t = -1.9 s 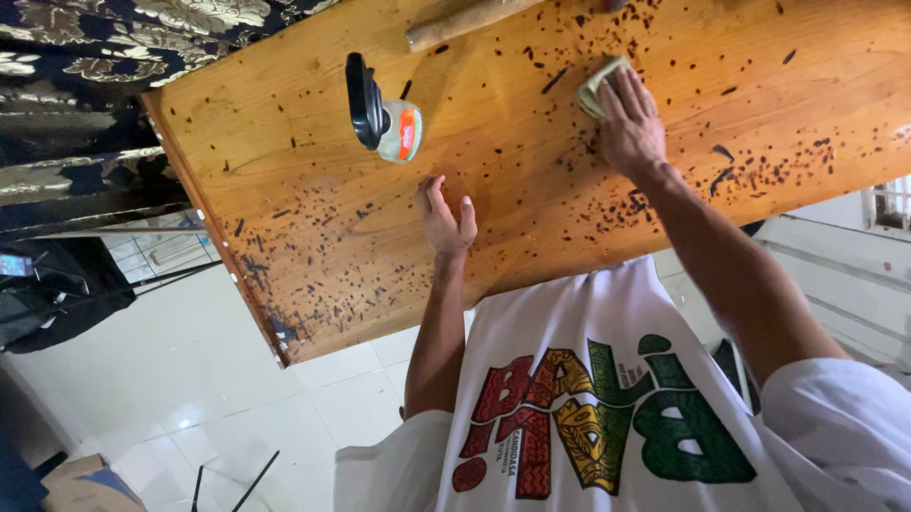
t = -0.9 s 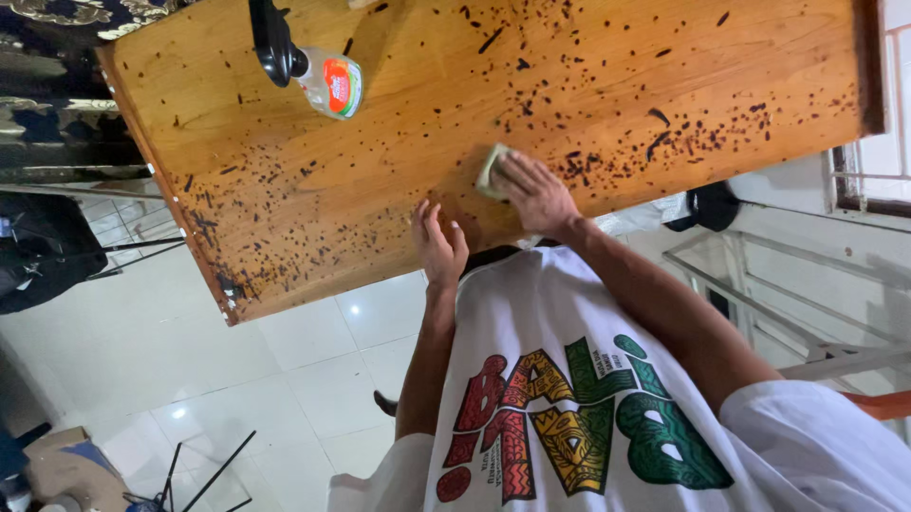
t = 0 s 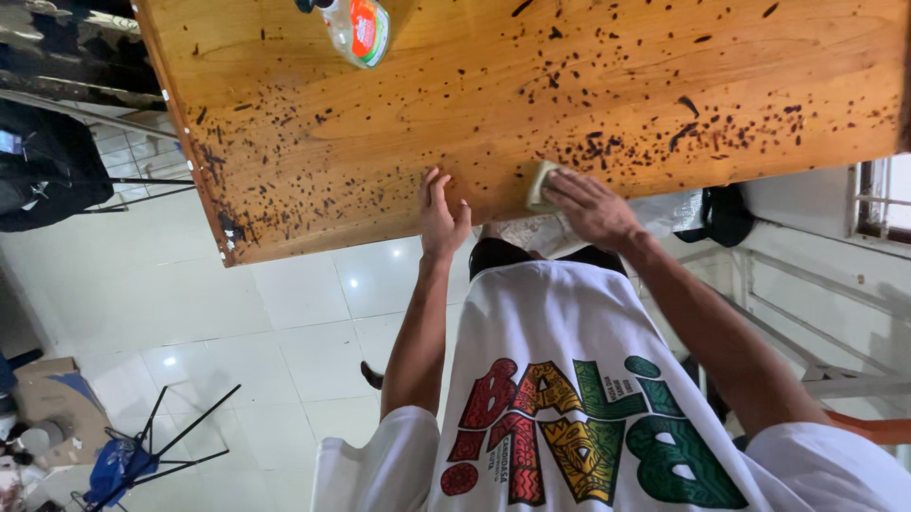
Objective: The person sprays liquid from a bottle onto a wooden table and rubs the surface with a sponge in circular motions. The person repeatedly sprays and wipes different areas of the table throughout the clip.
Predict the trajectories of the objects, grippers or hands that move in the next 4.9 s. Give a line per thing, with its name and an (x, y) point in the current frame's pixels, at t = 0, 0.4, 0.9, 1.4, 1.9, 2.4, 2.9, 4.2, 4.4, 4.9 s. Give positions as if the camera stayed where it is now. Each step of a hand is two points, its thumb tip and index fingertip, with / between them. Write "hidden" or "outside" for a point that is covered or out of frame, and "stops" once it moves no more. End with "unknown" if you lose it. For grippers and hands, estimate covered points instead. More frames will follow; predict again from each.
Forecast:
pale green sponge: (548, 188) (554, 113) (609, 128) (527, 213) (488, 166) (566, 70) (559, 146) (478, 146) (532, 187) (479, 190)
left hand: (460, 202)/(446, 177) (432, 201)/(428, 183) (431, 199)/(432, 183) (429, 190)/(427, 172) (431, 187)/(427, 163) (433, 188)/(425, 162) (435, 186)/(427, 159) (437, 184)/(428, 158) (434, 183)/(426, 158) (425, 188)/(419, 163)
right hand: (571, 210)/(548, 189) (557, 142)/(551, 103) (618, 165)/(609, 128) (544, 231)/(533, 218) (512, 192)/(491, 170) (574, 101)/(567, 63) (574, 175)/(556, 153) (499, 174)/(481, 149) (540, 210)/(528, 189) (502, 214)/(483, 195)

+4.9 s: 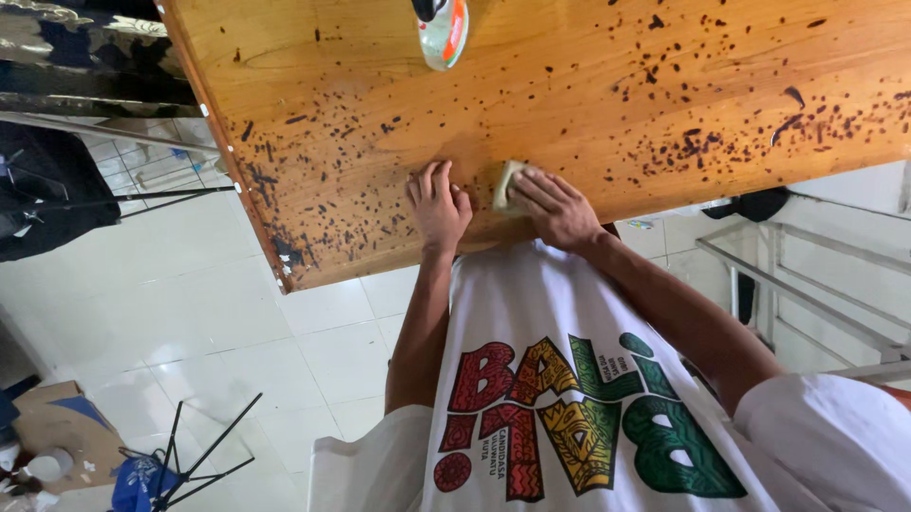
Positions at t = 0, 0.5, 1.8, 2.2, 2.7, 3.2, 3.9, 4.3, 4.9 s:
pale green sponge: (512, 186) (573, 120) (776, 58) (696, 135) (743, 65) (828, 21) (621, 131) (497, 185) (475, 167)
left hand: (454, 188)/(448, 161) (449, 196)/(439, 169) (469, 196)/(460, 173) (478, 186)/(463, 167) (485, 184)/(468, 166) (484, 185)/(465, 167) (447, 187)/(438, 166) (443, 184)/(436, 162) (431, 182)/(428, 163)
right hand: (539, 210)/(518, 192) (581, 155)/(569, 124) (778, 90)/(784, 49) (720, 162)/(705, 136) (748, 104)/(745, 67) (807, 53)/(832, 13) (633, 153)/(621, 132) (522, 207)/(502, 191) (499, 189)/(479, 168)

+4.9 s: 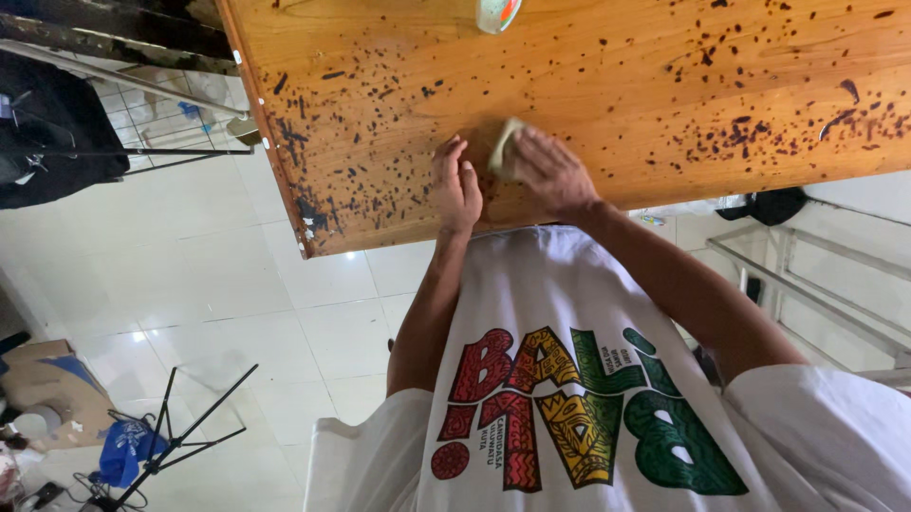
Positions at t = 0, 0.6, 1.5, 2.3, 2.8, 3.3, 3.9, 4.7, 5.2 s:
pale green sponge: (510, 149) (512, 138) (568, 165) (584, 128) (569, 93) outside (577, 88) (582, 124) (621, 80)
clear spray bottle with black trigger: (497, 13) (497, 13) (497, 13) (497, 13) outside (491, 65) (459, 66) (381, 147) (408, 202)
left hand: (465, 161)/(464, 141) (460, 169)/(460, 150) (466, 166)/(465, 150) (554, 34)/outside outside (501, 95)/(484, 48) (476, 90)/(449, 42) (437, 135)/(440, 108) (461, 184)/(462, 163)
right hand: (532, 174)/(515, 151) (537, 164)/(516, 144) (587, 191)/(569, 171) (602, 158)/(586, 126) (593, 119)/(577, 86) outside (596, 120)/(580, 88) (600, 157)/(581, 131) (610, 122)/(621, 78)

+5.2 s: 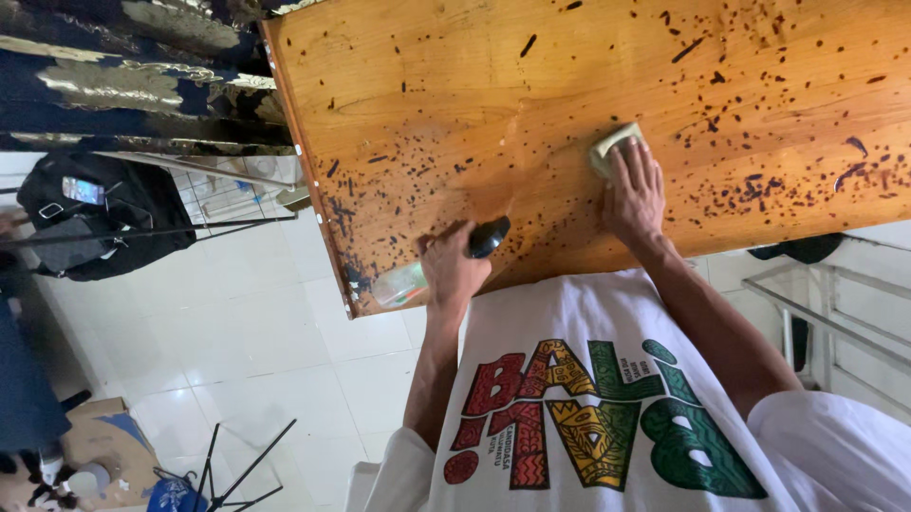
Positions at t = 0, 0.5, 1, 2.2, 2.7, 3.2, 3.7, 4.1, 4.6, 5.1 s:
pale green sponge: (616, 151) (606, 160) (611, 160) (619, 110) (519, 246) (550, 151) (669, 146) (554, 242) (603, 147) (570, 230)
clear spray bottle with black trigger: (430, 270) (439, 189) (426, 78) (417, 101) stops
left hand: (477, 249)/(477, 231) (460, 178)/(460, 154) (439, 56)/(415, 36) (450, 221)/(434, 205) (446, 222)/(430, 206) (481, 259)/(456, 240) (487, 266)/(448, 248) (477, 263)/(441, 245) (454, 260)/(437, 242) (438, 254)/(426, 239)
right hand: (610, 186)/(616, 149) (605, 191)/(607, 159) (611, 192)/(614, 158) (628, 136)/(620, 103) (539, 273)/(523, 248) (570, 171)/(546, 146) (676, 176)/(671, 140) (580, 264)/(555, 242) (614, 175)/(607, 141) (591, 251)/(570, 234)

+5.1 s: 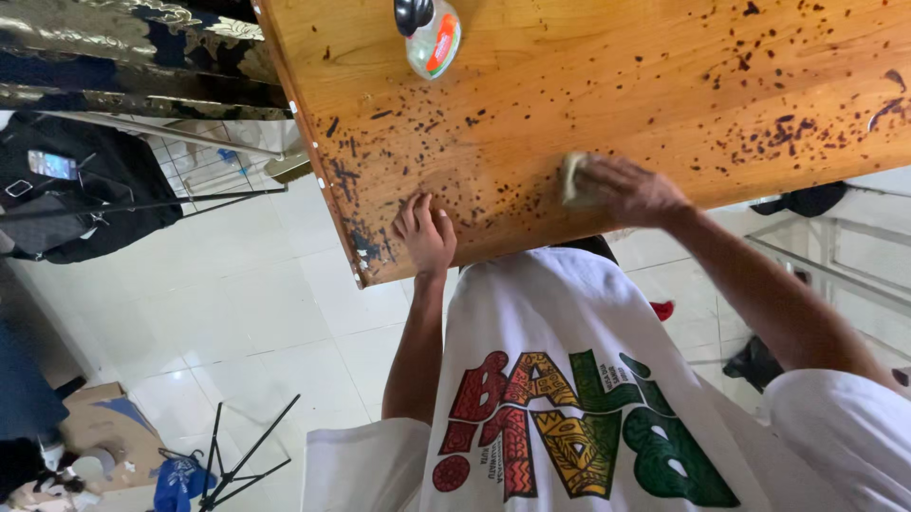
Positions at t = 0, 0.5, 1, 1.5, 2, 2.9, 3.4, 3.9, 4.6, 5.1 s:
pale green sponge: (579, 179) (480, 208) (526, 120) (572, 179) (490, 209) (572, 183) (546, 39) (681, 50) (668, 57) outside
right hand: (601, 200)/(579, 183) (508, 233)/(484, 212) (537, 150)/(528, 115) (595, 204)/(571, 179) (512, 232)/(496, 214) (597, 201)/(570, 187) (559, 67)/(543, 35) (690, 77)/(683, 40) (676, 96)/(672, 53) (589, 33)/outside

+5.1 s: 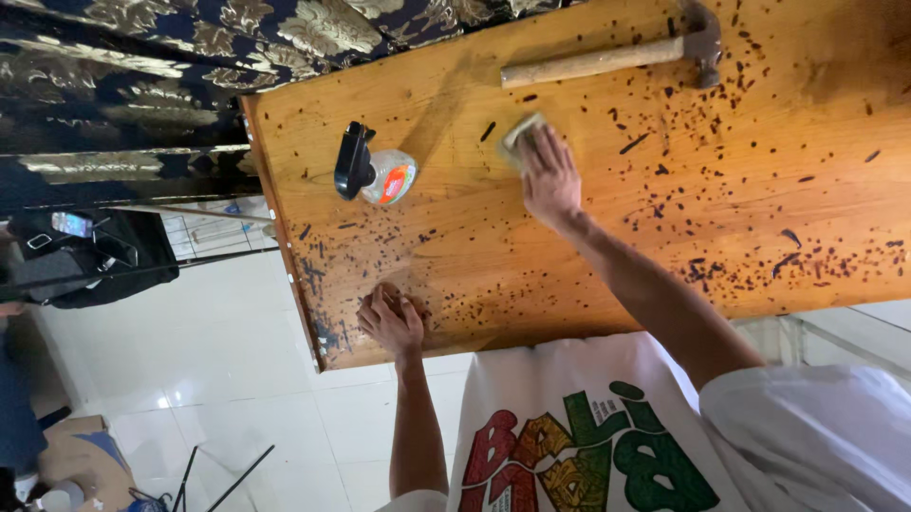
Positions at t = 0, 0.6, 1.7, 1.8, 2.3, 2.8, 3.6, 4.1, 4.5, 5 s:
pale green sponge: (524, 141) (581, 97) (536, 202) (560, 199) (536, 181) (575, 124) (542, 151) (600, 94) (480, 203) (562, 111)
left hand: (405, 300)/(380, 288) (406, 302)/(380, 291) (454, 238)/(427, 216) (454, 238)/(426, 215) (454, 242)/(426, 221) (455, 246)/(428, 224) (509, 220)/(498, 193) (459, 236)/(439, 209) (453, 239)/(439, 216) (435, 264)/(422, 240)
right hand: (533, 166)/(524, 132) (571, 134)/(579, 90) (564, 233)/(538, 202) (575, 240)/(558, 199) (553, 211)/(538, 178) (575, 153)/(572, 117) (551, 185)/(546, 148) (590, 126)/(601, 84) (498, 232)/(480, 204) (545, 144)/(556, 102)

